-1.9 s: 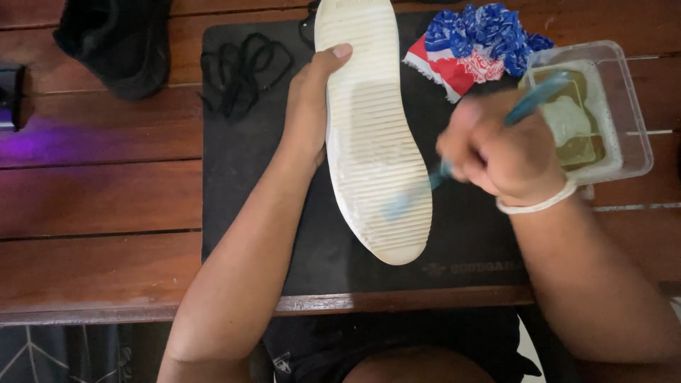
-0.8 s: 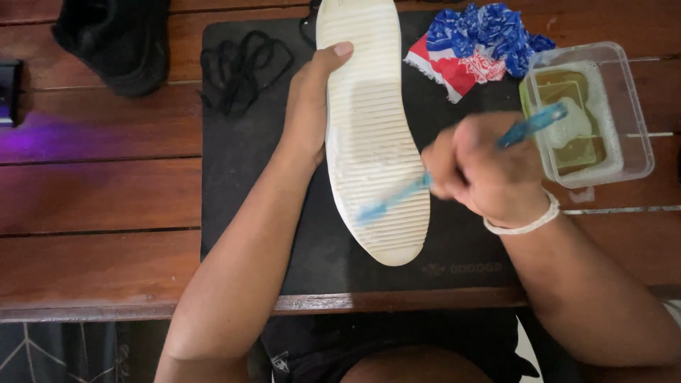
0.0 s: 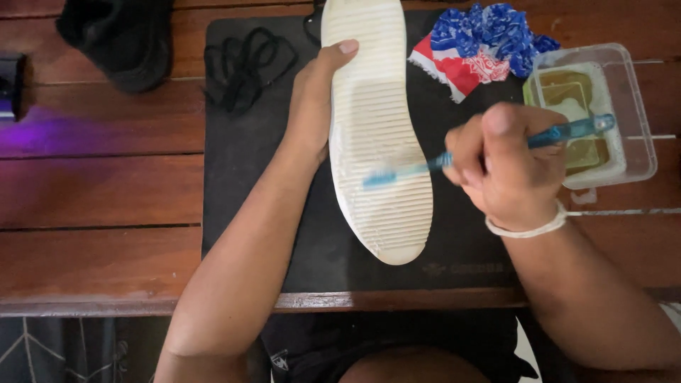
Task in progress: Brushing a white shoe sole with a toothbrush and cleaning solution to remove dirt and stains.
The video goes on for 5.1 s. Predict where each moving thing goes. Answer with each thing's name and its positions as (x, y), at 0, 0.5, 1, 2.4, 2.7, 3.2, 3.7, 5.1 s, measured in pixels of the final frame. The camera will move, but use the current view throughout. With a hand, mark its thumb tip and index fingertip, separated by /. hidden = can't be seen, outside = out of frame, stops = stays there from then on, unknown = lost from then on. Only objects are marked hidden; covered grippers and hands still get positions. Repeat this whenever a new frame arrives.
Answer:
blue toothbrush: (487, 151) (483, 175) (496, 164) (662, 50) (646, 55) (632, 46) (627, 49) (623, 49)
right hand: (497, 123)/(473, 167) (468, 159)/(475, 194) (496, 145)/(482, 180) outside/(676, 42) (674, 20)/(662, 44) (667, 10)/(665, 41) (677, 2)/(651, 34) outside/(652, 32)

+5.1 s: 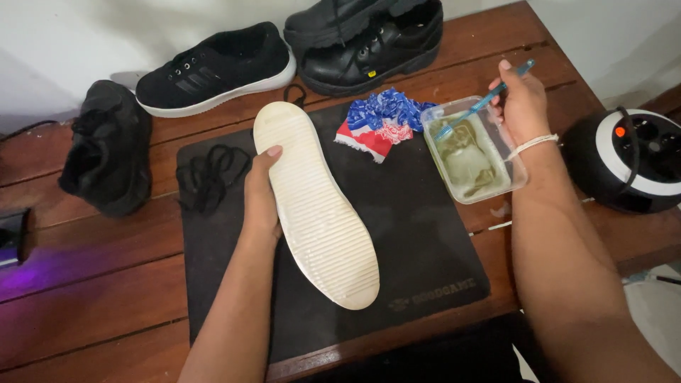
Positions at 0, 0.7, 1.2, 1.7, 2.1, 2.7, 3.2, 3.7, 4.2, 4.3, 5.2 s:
blue toothbrush: (484, 101) (495, 94) (495, 90) (435, 102) (447, 105) (460, 106) (483, 106) (424, 149) (363, 182) (356, 183) (343, 179)
left hand: (276, 150)/(294, 143) (276, 150)/(294, 143) (276, 148)/(293, 141) (277, 148)/(293, 142) (276, 149)/(293, 143) (275, 149)/(294, 143) (275, 150)/(294, 144) (277, 148)/(298, 147) (278, 149)/(293, 152) (277, 148)/(293, 151) (289, 138)/(295, 147)
right hand: (502, 62)/(496, 87) (516, 54)/(508, 81) (501, 56)/(498, 80) (421, 94)/(440, 114) (430, 91)/(439, 115) (460, 75)/(456, 106) (510, 79)/(486, 94) (461, 117)/(442, 135) (365, 183)/(381, 172) (357, 181)/(357, 175) (335, 182)/(348, 170)

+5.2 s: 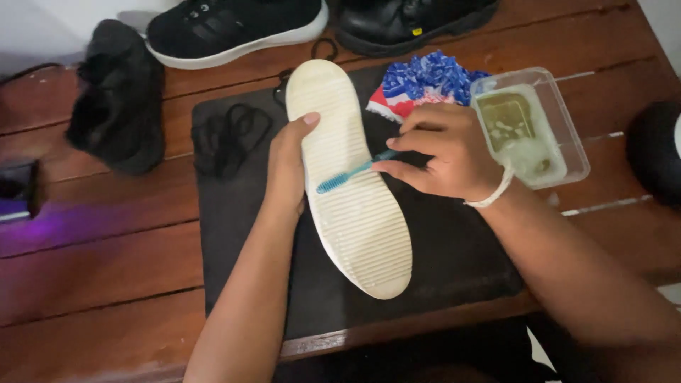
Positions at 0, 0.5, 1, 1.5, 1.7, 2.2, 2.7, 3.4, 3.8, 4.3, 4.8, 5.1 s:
shoe with white ribbed sole: (344, 179) (347, 183) (343, 210) (344, 210) (343, 210) (343, 210) (341, 213) (346, 209) (345, 209) (346, 208) (346, 201) (346, 201)
blue toothbrush: (383, 157) (389, 159) (407, 156) (411, 150) (406, 155) (407, 154) (405, 153) (427, 150) (432, 150) (423, 164) (393, 175) (385, 184)
left hand: (324, 105)/(324, 115) (329, 115)/(334, 127) (343, 128)/(345, 162) (345, 130)/(341, 160) (343, 130)/(354, 155) (348, 129)/(345, 147) (354, 129)/(344, 141) (346, 130)/(340, 158) (345, 130)/(339, 155) (345, 130)/(336, 157) (372, 159)/(350, 115) (398, 189)/(383, 157)
right hand: (374, 160)/(389, 148) (382, 160)/(398, 149) (401, 163)/(422, 148) (403, 160)/(426, 147) (397, 164)/(420, 150) (396, 156)/(417, 150) (394, 154)/(420, 151) (415, 161)/(435, 140) (420, 162)/(443, 147) (406, 170)/(429, 153) (380, 180)/(403, 171) (378, 182)/(402, 187)

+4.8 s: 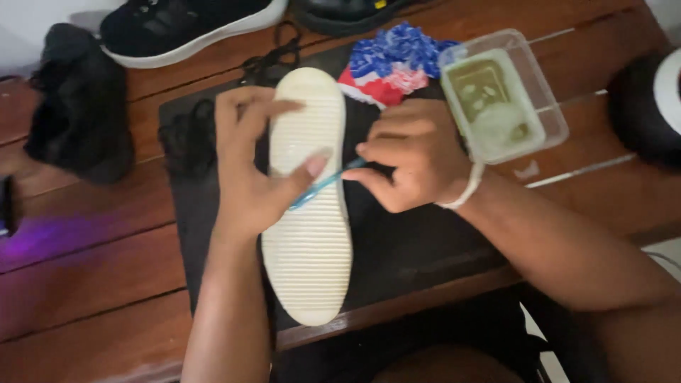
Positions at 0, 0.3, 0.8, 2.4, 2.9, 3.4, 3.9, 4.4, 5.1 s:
blue toothbrush: (354, 166) (346, 176) (334, 175) (331, 183) stops
white cable: hidden hidden hidden hidden (678, 214) (624, 205) (660, 212) (585, 187) (550, 177)
left hand: (325, 153)/(297, 109) (353, 182)/(335, 150) outside outside (647, 217)/(639, 212) (553, 321)/(577, 261) (679, 245)/(636, 198) (669, 249)/(600, 251) (560, 178)/(560, 150)
right hand: (340, 173)/(365, 160) (337, 175)/(366, 177) (323, 178)/(362, 178) (316, 186)/(357, 186) (317, 185)/(356, 184) (315, 189)/(357, 187) (313, 194)/(347, 187) (313, 192)/(351, 188) (320, 185)/(343, 182)

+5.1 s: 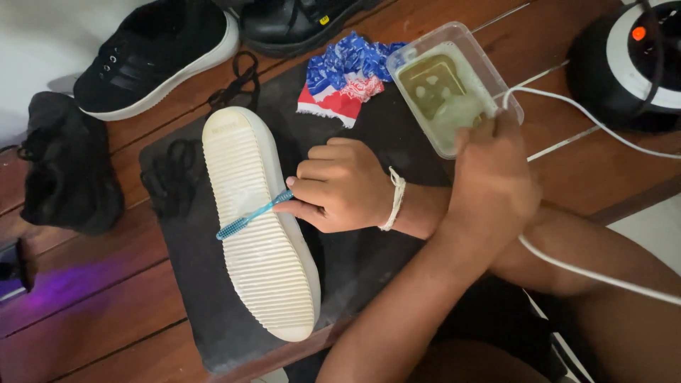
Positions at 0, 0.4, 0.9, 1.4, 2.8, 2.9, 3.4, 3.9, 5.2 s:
shoe with white ribbed sole: (257, 223) (257, 223) (257, 223) (264, 226) (275, 224) (276, 221) (279, 222) stops
blue toothbrush: (285, 197) (283, 199) (285, 196) (284, 198) (321, 187) (320, 154) (311, 184) (300, 222) (304, 189)
white cable: (509, 160) (511, 173) (340, 198) stops
left hand: (519, 159)/(515, 132) (546, 190)/(523, 183) (409, 250)/(391, 276) (189, 140)/(220, 121) (229, 139)/(243, 121) (227, 137)/(240, 122) (233, 139)/(241, 129) (236, 138)/(244, 127) (238, 139)/(248, 122)
right hand: (275, 199)/(299, 193) (270, 204)/(306, 196) (273, 206)/(307, 194) (275, 194)/(293, 191) (301, 201)/(337, 176) (302, 174)/(333, 151) (295, 194)/(328, 175) (282, 233)/(318, 208) (292, 209)/(319, 187)

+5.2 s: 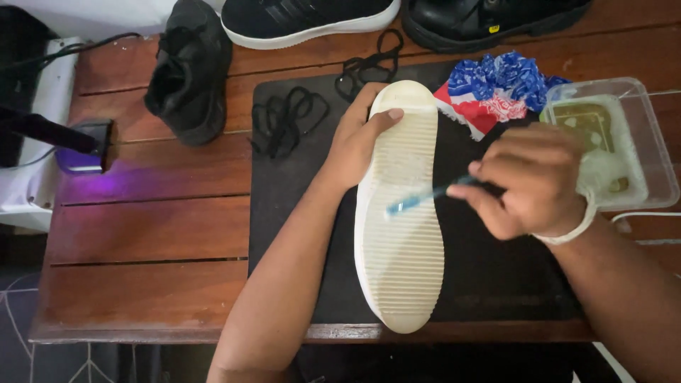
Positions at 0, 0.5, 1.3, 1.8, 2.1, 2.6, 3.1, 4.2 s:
blue toothbrush: (460, 184) (465, 196) (485, 185) (451, 218) (470, 189) (464, 211) (456, 230) (452, 198)
left hand: (396, 111)/(400, 99) (398, 110)/(401, 99) (396, 113)/(398, 100) (393, 114)/(398, 101) (395, 113)/(399, 101) (386, 113)/(393, 99) (377, 109)/(386, 98) (380, 105)/(391, 90)
right hand: (449, 200)/(466, 189) (451, 212)/(477, 197) (467, 199)/(497, 185) (436, 225)/(485, 215) (454, 205)/(487, 189) (445, 221)/(485, 205) (437, 241)/(487, 223) (433, 212)/(469, 202)

